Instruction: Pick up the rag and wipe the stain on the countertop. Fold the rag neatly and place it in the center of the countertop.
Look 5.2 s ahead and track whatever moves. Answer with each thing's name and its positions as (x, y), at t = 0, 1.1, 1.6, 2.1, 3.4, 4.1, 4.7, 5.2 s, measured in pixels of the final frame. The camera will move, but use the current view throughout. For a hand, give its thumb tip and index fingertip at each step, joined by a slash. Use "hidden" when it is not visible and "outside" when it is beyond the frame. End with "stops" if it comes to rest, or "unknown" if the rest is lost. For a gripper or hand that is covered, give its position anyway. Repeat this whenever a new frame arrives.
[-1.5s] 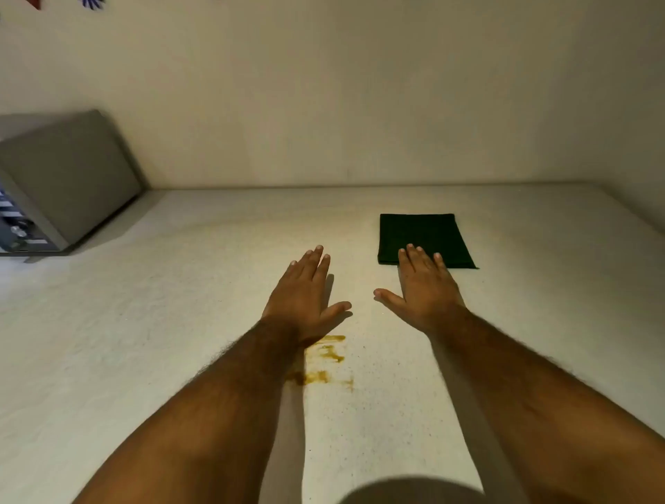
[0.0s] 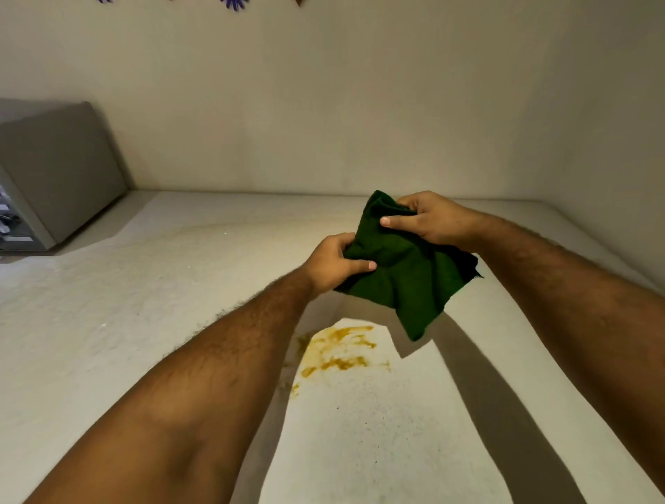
dark green rag: (409, 266) (327, 345) (403, 352) (345, 425) (289, 369) (323, 326) (413, 311) (392, 320)
left hand: (370, 267)/(366, 248) (218, 301)/(219, 299) (216, 301)/(223, 298) (213, 302)/(221, 302) (230, 318)/(236, 309) (275, 300)/(278, 295) (356, 290)/(347, 284) (366, 300)/(359, 289)
right hand: (379, 220)/(382, 228) (270, 339)/(297, 310) (335, 335)/(364, 311) (278, 431)/(303, 378) (242, 382)/(258, 339) (269, 326)/(288, 298) (371, 299)/(389, 278) (422, 296)/(429, 291)

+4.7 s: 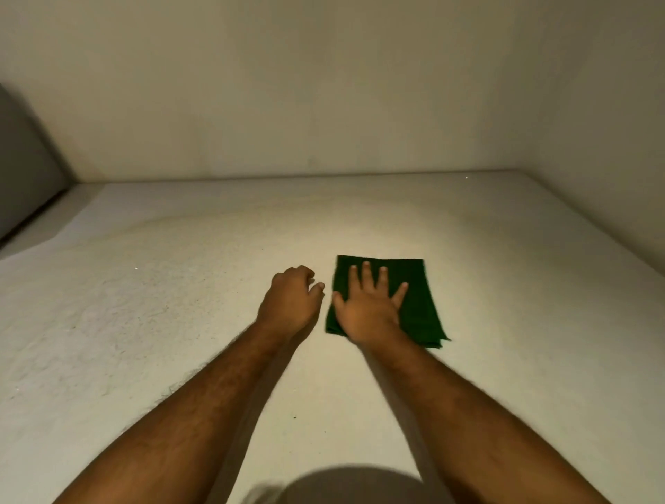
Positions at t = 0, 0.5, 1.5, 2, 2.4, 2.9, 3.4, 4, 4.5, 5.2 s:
dark green rag: (383, 298) (363, 310) (387, 229) (383, 219) (381, 239) (328, 331) (403, 288) (402, 290) (399, 214) (389, 225)
left hand: (319, 282)/(311, 276) (332, 291)/(325, 279) (371, 232)/(359, 215) (383, 228)/(367, 214) (377, 251)/(361, 233) (324, 358)/(300, 319) (403, 307)/(381, 278) (376, 259)/(369, 260) (371, 200)/(352, 177) (383, 240)/(368, 222)
right hand: (337, 290)/(357, 265) (392, 283)/(399, 276) (403, 236)/(407, 230) (397, 232)/(404, 221) (393, 257)/(402, 239) (344, 369)/(353, 338) (424, 305)/(428, 287) (419, 257)/(422, 252) (423, 196)/(436, 176) (398, 235)/(406, 218)

